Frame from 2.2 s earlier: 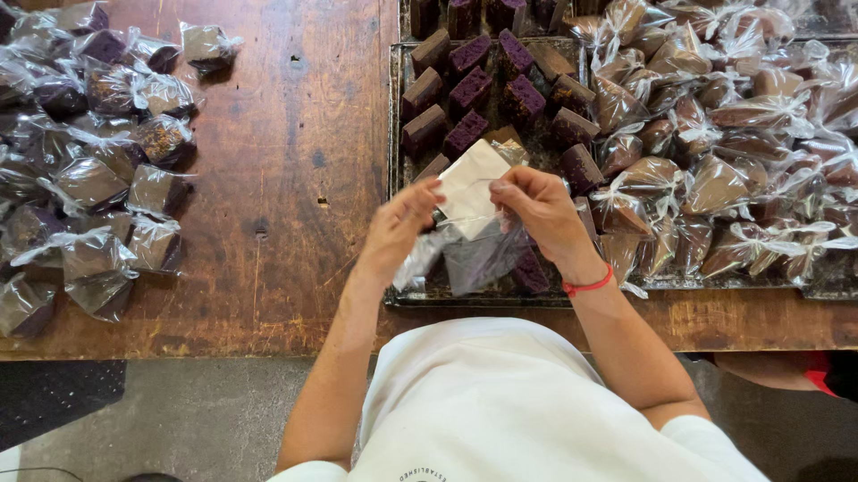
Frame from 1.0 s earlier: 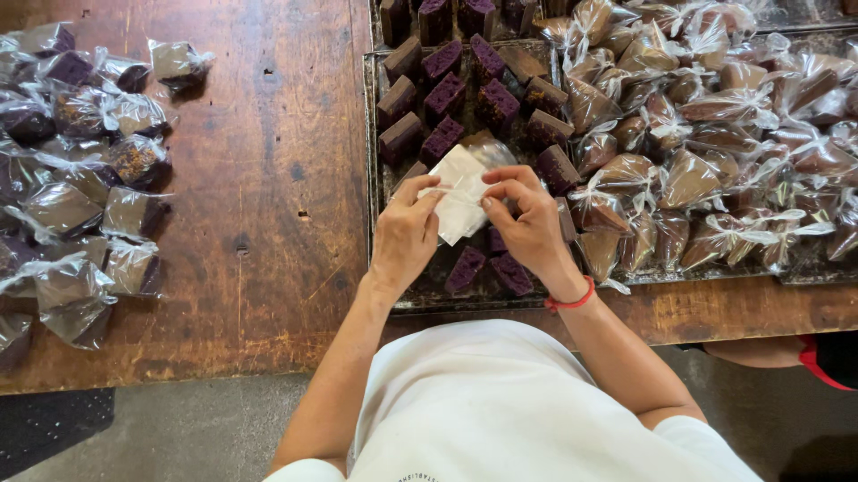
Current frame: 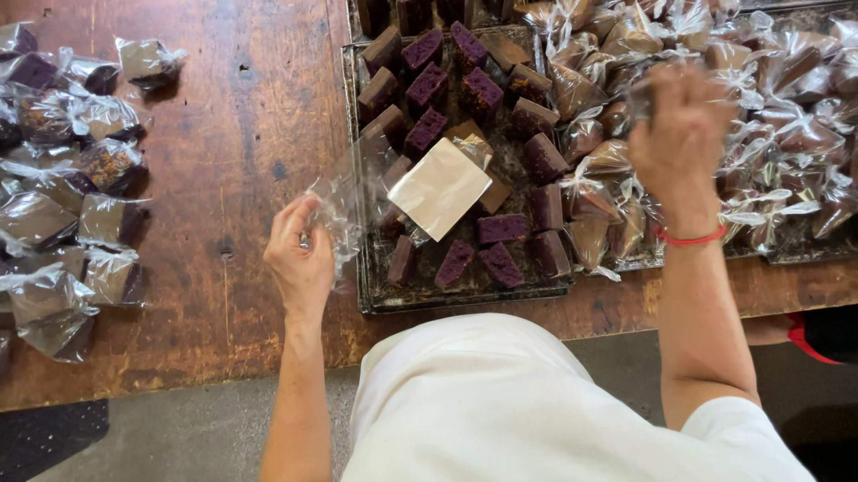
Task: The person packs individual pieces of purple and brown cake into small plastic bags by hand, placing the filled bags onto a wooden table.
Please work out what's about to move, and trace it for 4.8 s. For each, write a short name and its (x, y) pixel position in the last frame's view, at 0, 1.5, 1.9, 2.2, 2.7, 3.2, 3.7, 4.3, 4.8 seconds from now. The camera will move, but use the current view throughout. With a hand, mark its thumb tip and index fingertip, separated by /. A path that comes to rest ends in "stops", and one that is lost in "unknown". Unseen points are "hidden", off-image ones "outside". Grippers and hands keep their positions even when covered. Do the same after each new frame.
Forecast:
purple cake slice with brown crust: (643, 100) (465, 191) (443, 170) (443, 213) (432, 180) (457, 242) (339, 221) (194, 194) (149, 250)
small clear plastic bag: (351, 187) (451, 192) (439, 190) (444, 188) (427, 164) (457, 231) (421, 202) (200, 192) (147, 255)
bunch of clear plastic bags: (338, 241) (430, 252) (402, 264) (398, 229) (319, 226) (366, 250) (412, 273) (302, 237) (428, 227)
left hand: (313, 226)/(316, 199) (442, 204)/(458, 150) (433, 189)/(438, 141) (426, 164)/(418, 151) (416, 170)/(402, 170) (433, 208)/(430, 197) (401, 202)/(413, 201) (244, 191)/(227, 165) (407, 190)/(409, 176)
right hand: (649, 121)/(657, 86) (467, 211)/(463, 158) (465, 187)/(454, 145) (474, 162)/(465, 169) (462, 178)/(456, 176) (441, 190)/(429, 191) (424, 207)/(421, 196) (422, 196)/(413, 174) (444, 186)/(437, 191)

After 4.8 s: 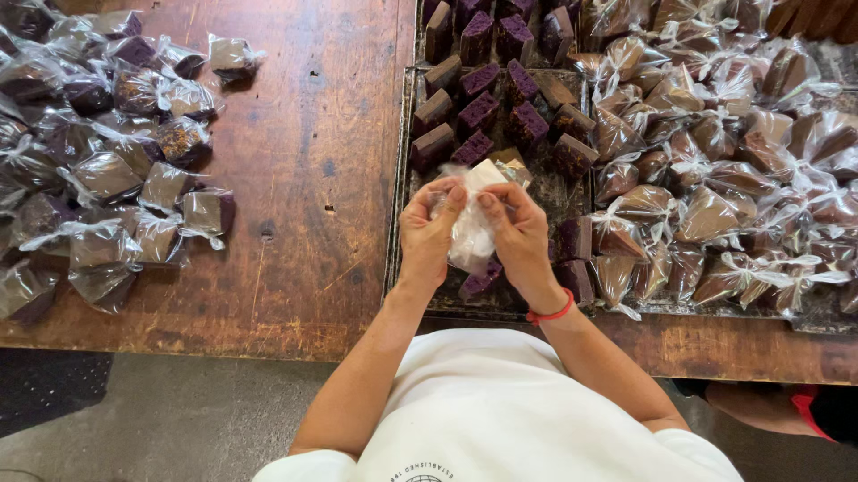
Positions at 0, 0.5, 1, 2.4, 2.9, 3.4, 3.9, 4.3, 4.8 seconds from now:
purple cake slice with brown crust: (574, 154) (574, 154) (574, 154) (574, 154) (574, 154) (574, 154) (575, 152) (522, 156) (519, 165)
small clear plastic bag: hidden (477, 199) (393, 162) (519, 204) (517, 178) (549, 192) (501, 182) (498, 203) (497, 207)
bunch of clear plastic bags: (469, 230) (415, 241) (366, 228) hidden (458, 257) (481, 274) (469, 265) (459, 258) hidden
left hand: (458, 192)/(459, 181) (394, 191)/(393, 175) (334, 161)/(338, 150) (528, 200)/(523, 190) (495, 184)/(491, 190) (488, 207)/(493, 216) (457, 189)/(479, 178) (491, 195)/(487, 150) (491, 203)/(514, 152)
right hand: (491, 195)/(483, 199) (540, 175)/(536, 176) (572, 169)/(567, 168) (506, 236)/(520, 236) (524, 198)/(544, 197) (502, 218)/(507, 208) (572, 160)/(583, 141) (518, 174)/(538, 150) (498, 184)/(510, 162)

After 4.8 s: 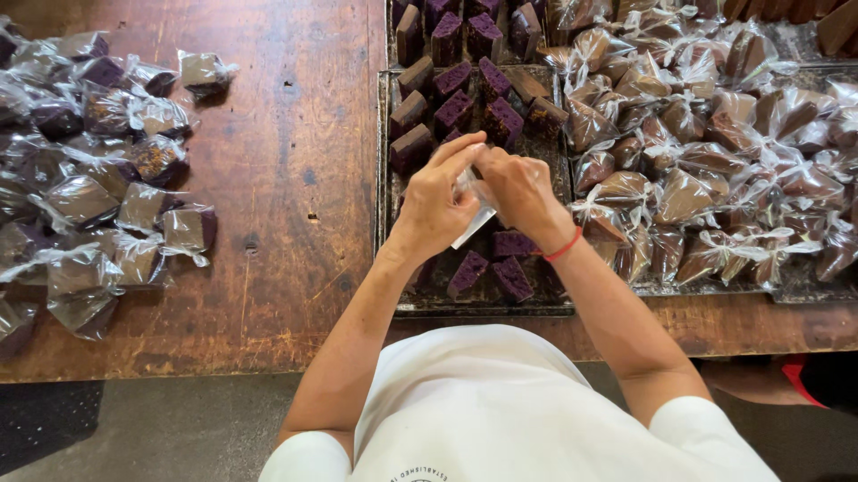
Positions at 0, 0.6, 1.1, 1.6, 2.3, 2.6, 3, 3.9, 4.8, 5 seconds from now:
purple cake slice with brown crust: (487, 156) (484, 166) (473, 135) (387, 218) (444, 261) (269, 161) (214, 105) stops
small clear plastic bag: (472, 198) (483, 162) (471, 143) (392, 217) (440, 257) (260, 163) (211, 105) stops
small clear plastic bag: hidden hidden hidden hidden hidden hidden hidden (468, 250) (521, 219) (466, 192)
bunch of clear plastic bags: hidden hidden (433, 248) (377, 245) (292, 241) (258, 240) (389, 244) hidden (459, 284) (437, 276)
left hand: (466, 195)/(483, 142) (457, 159)/(456, 153) (451, 165)/(462, 169) (466, 217)/(472, 207) (412, 218)/(409, 224) (223, 170)/(201, 161) (342, 180)/(357, 167) (458, 219)/(457, 225) (467, 217)/(468, 223) (430, 209)/(436, 212)
right hand: (472, 177)/(482, 154) (520, 153)/(517, 158) (484, 198)/(478, 193) (482, 210)/(476, 209) (482, 275)/(479, 270) (551, 408)/(540, 388) (566, 403)/(553, 349) (484, 210)/(480, 198) (482, 224)/(499, 204) (503, 182)/(507, 182)

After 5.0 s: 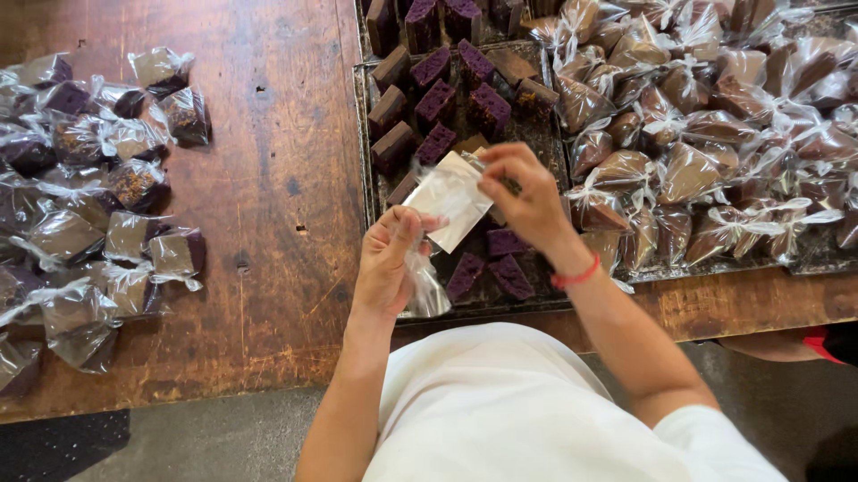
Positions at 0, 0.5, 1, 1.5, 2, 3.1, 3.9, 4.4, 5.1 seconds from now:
purple cake slice with brown crust: (535, 98) (512, 112) (455, 182) (457, 216) (464, 160) hidden (266, 177) (217, 213) (217, 213)
small clear plastic bag: (449, 194) (451, 178) (454, 198) (455, 186) (466, 142) (451, 224) (254, 174) (220, 214) (220, 214)
bunch of clear plastic bags: (425, 288) (405, 270) (410, 269) (416, 268) (434, 304) (423, 313) (243, 255) (419, 218) (391, 265)
left hand: (411, 219)/(418, 221) (403, 202)/(413, 176) (447, 201)/(437, 141) (444, 213)/(429, 153) (445, 229)/(452, 225) (443, 234)/(449, 232) (197, 178)/(190, 180) (413, 210)/(373, 159) (372, 200)/(359, 192)
right hand: (489, 178)/(493, 178) (535, 131)/(542, 106) (462, 199)/(463, 166) (491, 204)/(497, 199) (542, 212)/(534, 210) (448, 240)/(441, 229) (408, 278)/(403, 227) (453, 214)/(446, 215) (502, 185)/(499, 193)

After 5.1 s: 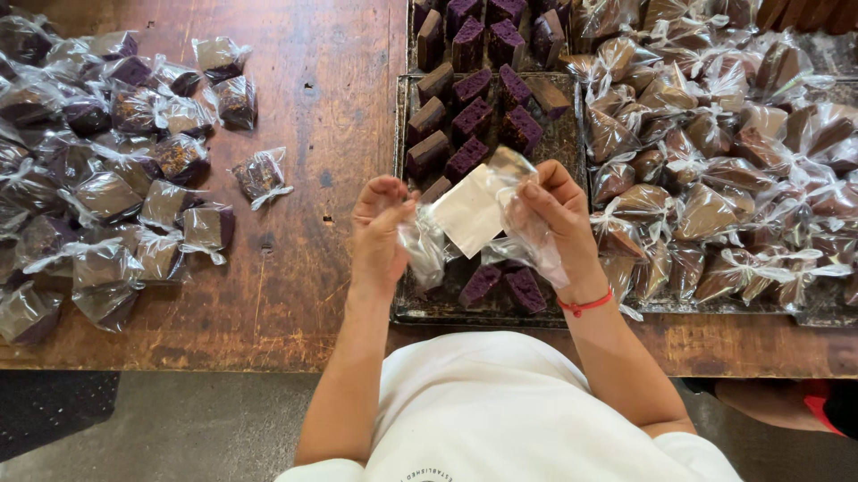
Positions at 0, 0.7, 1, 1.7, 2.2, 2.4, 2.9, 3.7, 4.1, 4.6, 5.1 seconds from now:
purple cake slice with brown crust: (521, 129) (521, 129) (525, 124) (501, 169) (496, 218) (496, 230) (494, 259) (509, 270) (478, 237) (472, 250) (196, 88)
small clear plastic bag: (523, 214) (519, 181) (480, 203) (487, 225) (474, 189) (500, 219) (492, 231) (505, 261) (479, 235) (470, 243) (193, 87)
bunch of clear plastic bags: (422, 250) (470, 277) (445, 259) (462, 261) (454, 287) (471, 302) (425, 254) (451, 298) (440, 288) (426, 275) (441, 234)
left hand: (414, 186)/(403, 177) (477, 212)/(479, 218) (439, 195)/(435, 188) (495, 196)/(485, 146) (481, 233)/(495, 179) (495, 249)/(524, 196) (475, 205)/(468, 194) (488, 230)/(488, 244) (477, 217)/(472, 214) (436, 214)/(434, 216) (431, 231)/(431, 164)
right hand: (543, 182)/(539, 190) (500, 216)/(507, 207) (508, 145)/(530, 120) (508, 184)/(538, 138) (502, 240)/(505, 195) (495, 224)/(502, 203) (523, 204)/(518, 211) (492, 218)/(484, 213) (487, 226)/(483, 219) (481, 236)/(479, 231) (472, 221)/(455, 218)

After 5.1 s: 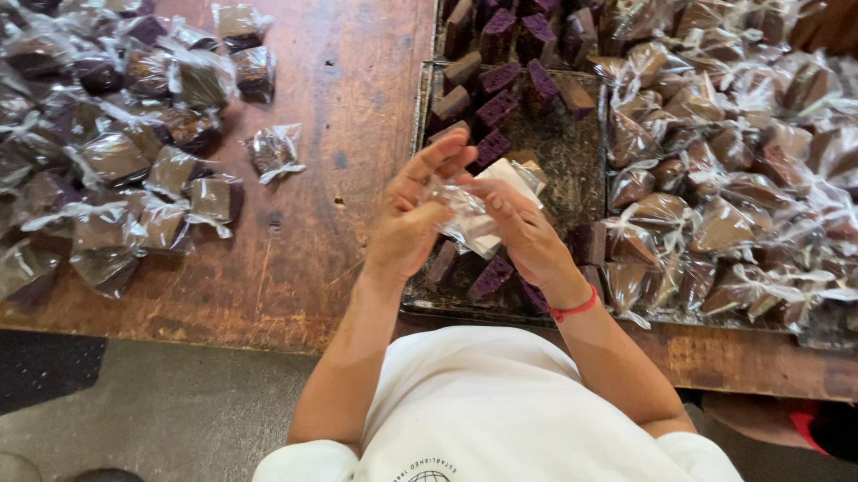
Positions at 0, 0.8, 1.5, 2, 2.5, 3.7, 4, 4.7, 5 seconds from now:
purple cake slice with brown crust: (575, 96) (575, 96) (581, 83) (596, 94) (526, 159) (534, 193) (541, 195) (511, 240) (520, 185)
small clear plastic bag: hidden (513, 240) (512, 153) (515, 172) (505, 188) (546, 175) (520, 200) (519, 207) (514, 168)
bunch of clear plastic bags: (459, 214) (463, 219) (467, 223) (468, 231) (466, 249) hidden hidden (467, 257) (464, 257)
left hand: (449, 210)/(457, 140) (524, 180)/(528, 165) (465, 161)/(474, 153) (472, 177)/(477, 144) (506, 182)/(518, 135) (513, 212)/(529, 158) (523, 215)/(537, 160) (505, 208)/(524, 163) (498, 175)/(500, 170)
right hand: (490, 205)/(473, 200) (534, 201)/(531, 206) (550, 125)/(563, 107) (623, 101)/(618, 88) (532, 181)/(540, 147) (532, 216)/(536, 192) (531, 203)/(546, 179) (551, 215)/(548, 207) (553, 183)/(547, 193)

